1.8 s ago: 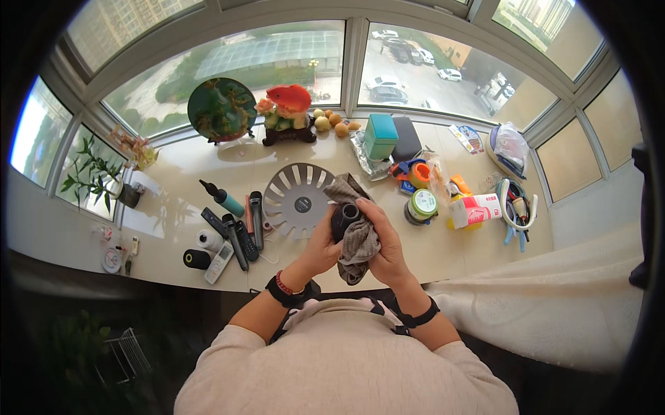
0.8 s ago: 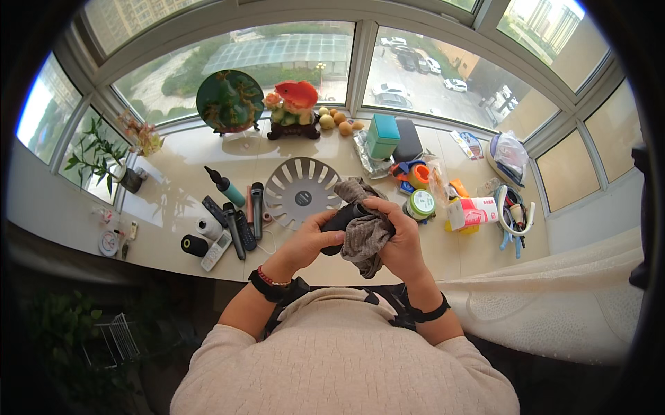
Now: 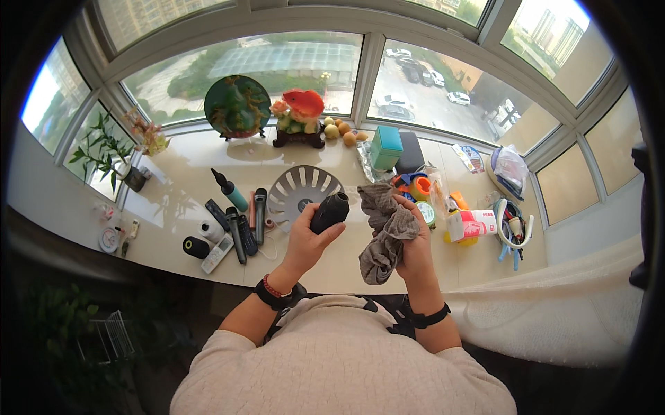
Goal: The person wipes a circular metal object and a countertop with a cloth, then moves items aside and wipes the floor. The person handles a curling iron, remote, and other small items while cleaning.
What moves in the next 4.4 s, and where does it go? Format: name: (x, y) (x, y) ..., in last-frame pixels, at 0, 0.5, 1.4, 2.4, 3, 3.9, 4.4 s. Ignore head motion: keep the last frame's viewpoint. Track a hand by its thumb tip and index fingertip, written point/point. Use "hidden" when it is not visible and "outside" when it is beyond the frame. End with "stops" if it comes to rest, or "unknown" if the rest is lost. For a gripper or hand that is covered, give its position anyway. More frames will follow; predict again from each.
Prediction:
black thread spool: (329, 213) (350, 224) (327, 241) (268, 201) (225, 255) (221, 249) (221, 249)
gray-brown cloth: (386, 232) (367, 235) (365, 269) (329, 255) (383, 261) (412, 273) (397, 321)
round gray slotted basket: (303, 197) (303, 197) (303, 197) (303, 197) (303, 197) (319, 203) (326, 264)
left hand: (347, 230)/(332, 213) (355, 236)/(349, 212) (342, 255)/(331, 217) (283, 205)/(283, 187) (237, 260)/(218, 253) (286, 228)/(289, 234) (268, 272)/(277, 260)
right hand: (391, 217)/(392, 196) (362, 233)/(366, 200) (356, 235)/(345, 234) (337, 258)/(325, 244) (387, 250)/(381, 237) (430, 259)/(415, 254) (415, 310)/(403, 303)

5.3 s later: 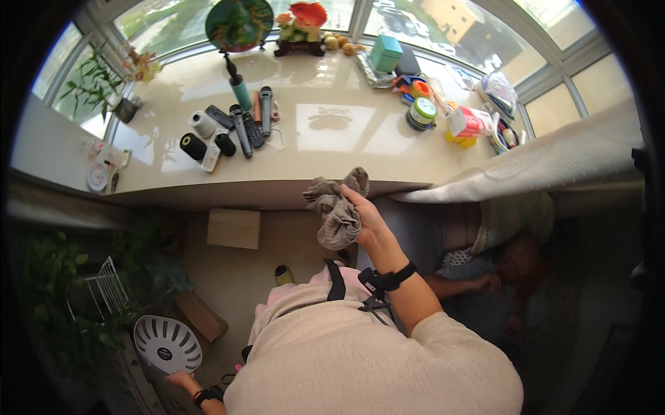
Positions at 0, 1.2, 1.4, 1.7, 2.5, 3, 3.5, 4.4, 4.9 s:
gray-brown cloth: (338, 210) (362, 124) (355, 104) (331, 100) (339, 64) (333, 78) (329, 59) (314, 58) (347, 39)
round gray slotted basket: (167, 345) (426, 44) (406, 32) (365, 13) (337, 10) (348, 0) outside outside outside
left hand: (174, 371)/(169, 374) (331, 150)/(327, 125) (329, 138)/(328, 110) (303, 115)/(302, 93) (289, 100)/(290, 76) (297, 101)/(282, 75) (302, 100)/(297, 73) (285, 83)/(282, 66) (286, 69)/(278, 51)
right hand: (343, 186)/(326, 189) (347, 135)/(374, 103) (353, 113)/(361, 83) (345, 110)/(330, 97) (348, 80)/(337, 62) (344, 78)/(336, 62) (338, 70)/(337, 48) (328, 72)/(316, 61) (349, 60)/(333, 38)

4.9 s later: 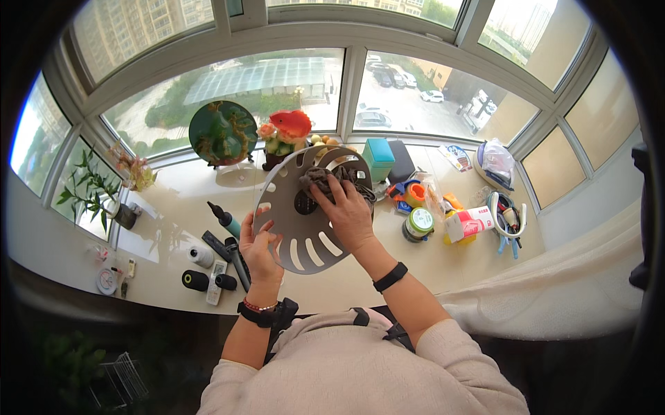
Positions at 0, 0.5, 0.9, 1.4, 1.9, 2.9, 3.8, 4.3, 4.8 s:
gray-brown cloth: (330, 182) (300, 243) (339, 210) (328, 217) (327, 190) (308, 254) (303, 218) (295, 222) (295, 222)
round gray slotted basket: (312, 209) (324, 200) (341, 218) (340, 222) (330, 211) (337, 220) (334, 227) (328, 224) (320, 222)
left hand: (269, 235)/(259, 209) (277, 226)/(266, 199) (296, 247)/(287, 203) (296, 256)/(284, 210) (276, 237)/(265, 211) (281, 228)/(283, 205) (289, 257)/(281, 207) (283, 257)/(278, 210) (280, 258)/(269, 211)
right hand: (334, 205)/(314, 185) (306, 246)/(291, 239) (345, 189)/(356, 164) (326, 199)/(329, 174) (322, 191)/(330, 166) (308, 246)/(298, 238) (317, 244)/(299, 220) (300, 254)/(283, 226) (302, 249)/(284, 222)

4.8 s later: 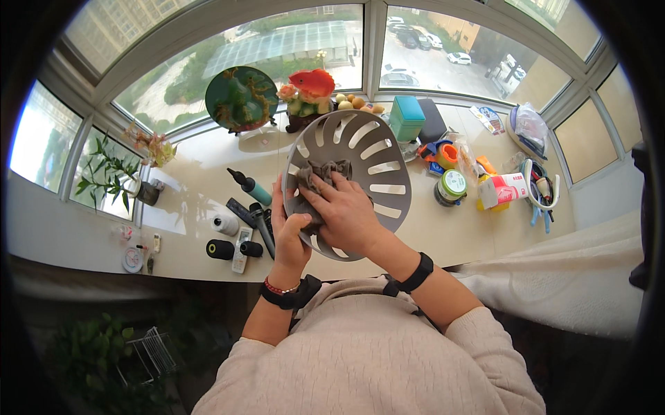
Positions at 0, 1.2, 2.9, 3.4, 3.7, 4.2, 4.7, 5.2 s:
gray-brown cloth: (320, 184) (323, 176) (430, 179) (421, 197) (380, 215) (380, 176) (324, 190) (328, 185)
round gray slotted basket: (347, 184) (357, 198) (276, 185) (344, 163) (343, 221) (341, 181) (315, 166) (309, 180)
left hand: (304, 224)/(292, 173) (315, 225)/(306, 177) (227, 218)/(230, 193) (276, 158)/(254, 139) (369, 249)/(368, 220) (324, 233)/(344, 208) (300, 203)/(294, 166) (292, 231)/(293, 188)
right hand: (328, 213)/(308, 184) (339, 181)/(325, 156) (440, 167)/(420, 152) (424, 168)/(409, 152) (380, 198)/(372, 194) (387, 182)/(379, 152) (334, 227)/(313, 209) (340, 226)/(326, 182)

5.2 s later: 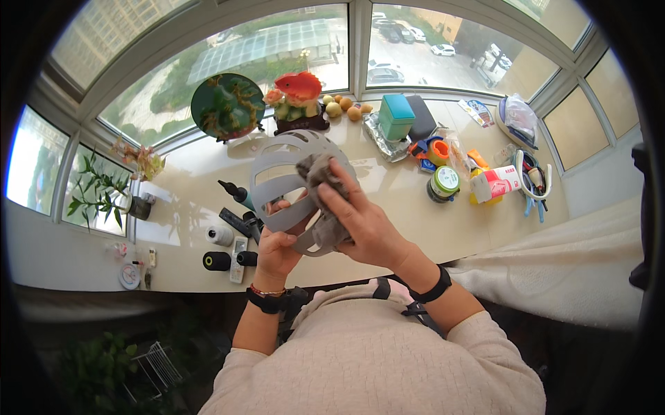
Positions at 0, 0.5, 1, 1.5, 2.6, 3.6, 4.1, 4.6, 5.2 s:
gray-brown cloth: (323, 195) (329, 187) (369, 155) (396, 211) (350, 258) (421, 215) (370, 251) (377, 249) (377, 249)
round gray slotted basket: (302, 189) (294, 187) (312, 193) (257, 209) (268, 226) (343, 201) (346, 189) (429, 135) (477, 130)
left hand: (289, 242)/(287, 199) (286, 258)/(276, 222) (286, 265)/(276, 233) (239, 283)/(219, 252) (249, 296)/(235, 262) (328, 243)/(344, 222) (337, 239)/(356, 226) (400, 220)/(414, 216) (293, 299)/(294, 295)
right hand: (337, 234)/(321, 192) (349, 204)/(326, 181) (373, 153)/(358, 131) (386, 229)/(401, 204) (360, 276)/(342, 270) (407, 225)/(418, 205) (370, 241)/(363, 226) (458, 172)/(457, 157) (477, 149)/(482, 151)

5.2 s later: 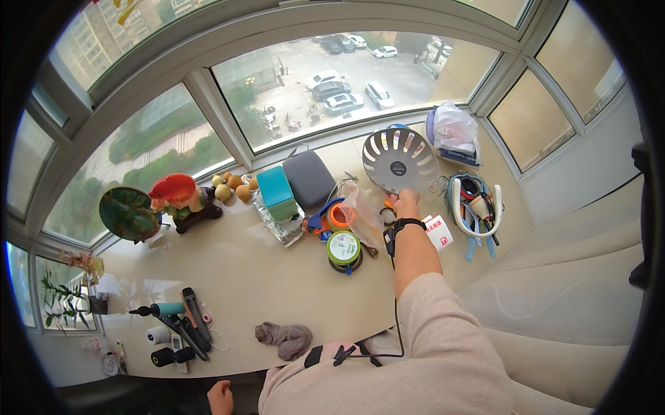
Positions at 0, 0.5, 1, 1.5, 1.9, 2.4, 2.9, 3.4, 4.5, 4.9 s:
pair of dark microphones: (194, 326) (194, 326) (194, 326) (191, 324) (193, 309) (198, 309) (197, 302) (226, 331) (268, 289) (384, 169)
left hand: (226, 388)/(226, 383) (234, 377)/(235, 372) (237, 364)/(240, 357) (209, 350)/(203, 340) (197, 311)/(182, 311) (202, 305)/(193, 297) (206, 301)/(188, 287) (226, 336)/(231, 322) (255, 283)/(263, 272) (188, 382)/(189, 378)
right hand: (401, 188)/(409, 187) (387, 184)/(389, 185) (338, 211)/(333, 204) (286, 354)/(275, 335) (298, 356)/(302, 339) (327, 381)/(332, 373) (326, 385)/(330, 379) (305, 373)/(313, 353) (274, 323)/(288, 274) (375, 177)/(381, 179)

